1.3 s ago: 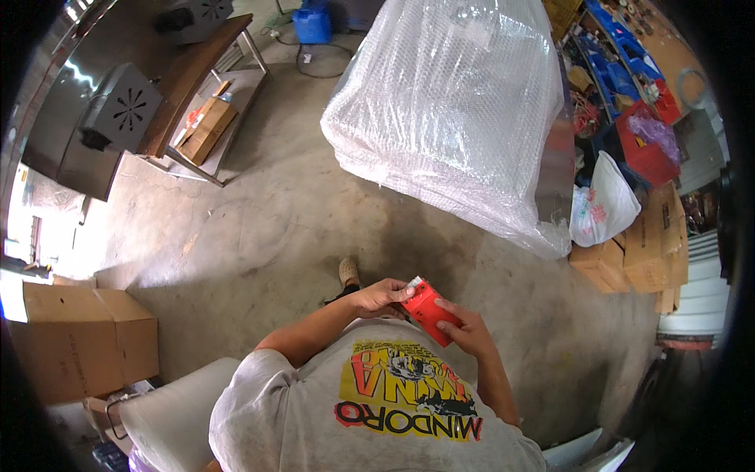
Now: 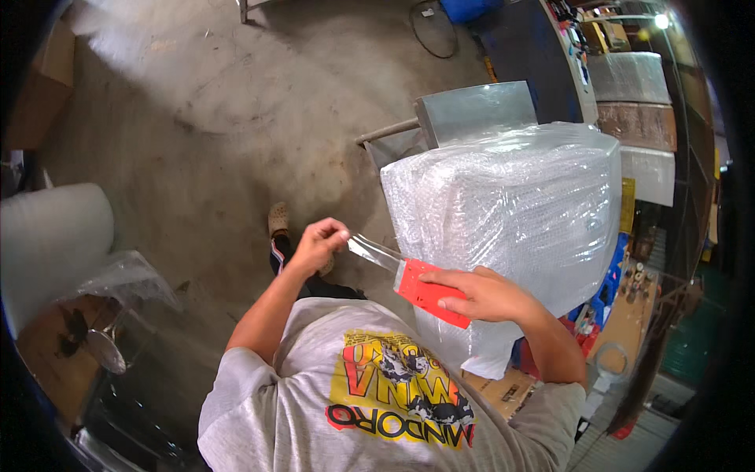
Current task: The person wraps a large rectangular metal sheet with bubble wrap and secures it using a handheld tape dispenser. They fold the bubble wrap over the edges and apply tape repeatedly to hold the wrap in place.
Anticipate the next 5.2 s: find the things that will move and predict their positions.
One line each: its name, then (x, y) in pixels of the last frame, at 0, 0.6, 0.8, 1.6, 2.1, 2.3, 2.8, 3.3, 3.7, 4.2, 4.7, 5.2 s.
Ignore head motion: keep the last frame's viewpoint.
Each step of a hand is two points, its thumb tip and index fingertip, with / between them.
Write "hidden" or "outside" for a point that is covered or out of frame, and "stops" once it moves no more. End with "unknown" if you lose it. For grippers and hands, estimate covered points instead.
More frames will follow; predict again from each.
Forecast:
red handheld tape dispenser: (433, 293) (470, 323) (399, 277) (400, 221) (388, 217) (392, 213) (370, 208) (352, 188) (359, 183) (352, 189) (301, 207) (244, 273)
left hand: (360, 239)/(357, 240) (434, 170)/(426, 169) (497, 186)/(496, 181) (450, 177)/(481, 183) (441, 186)/(474, 193) (446, 182)/(477, 203) (453, 203)/(484, 248) (466, 211)/(494, 246) (366, 175)/(372, 180) (381, 162)/(380, 176) (373, 163)/(387, 177) (386, 160)/(404, 172)
right hand: (441, 304)/(421, 276) (471, 356)/(476, 316) (389, 297)/(417, 282) (397, 231)/(416, 231) (377, 229)/(399, 231) (376, 222)/(401, 225) (353, 218)/(379, 221) (340, 194)/(358, 197) (348, 189)/(366, 193) (349, 188)/(367, 195) (306, 208)/(314, 209) (251, 274)/(257, 279)

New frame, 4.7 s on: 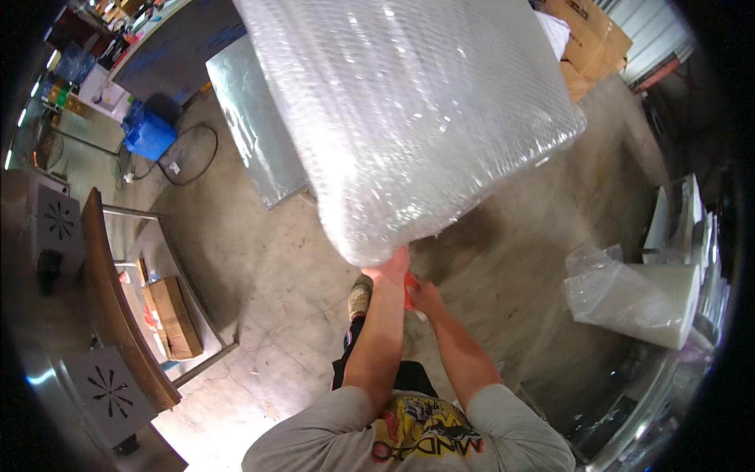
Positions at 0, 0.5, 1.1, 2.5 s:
red handheld tape dispenser: (409, 290) (472, 332) (400, 309) (258, 69)
left hand: (356, 240)/(368, 216) (352, 239)/(360, 207) (298, 244)/(315, 239) (189, 84)/(194, 80)
right hand: (410, 286)/(410, 274) (473, 328)/(478, 318) (397, 312)/(396, 293) (250, 79)/(265, 61)

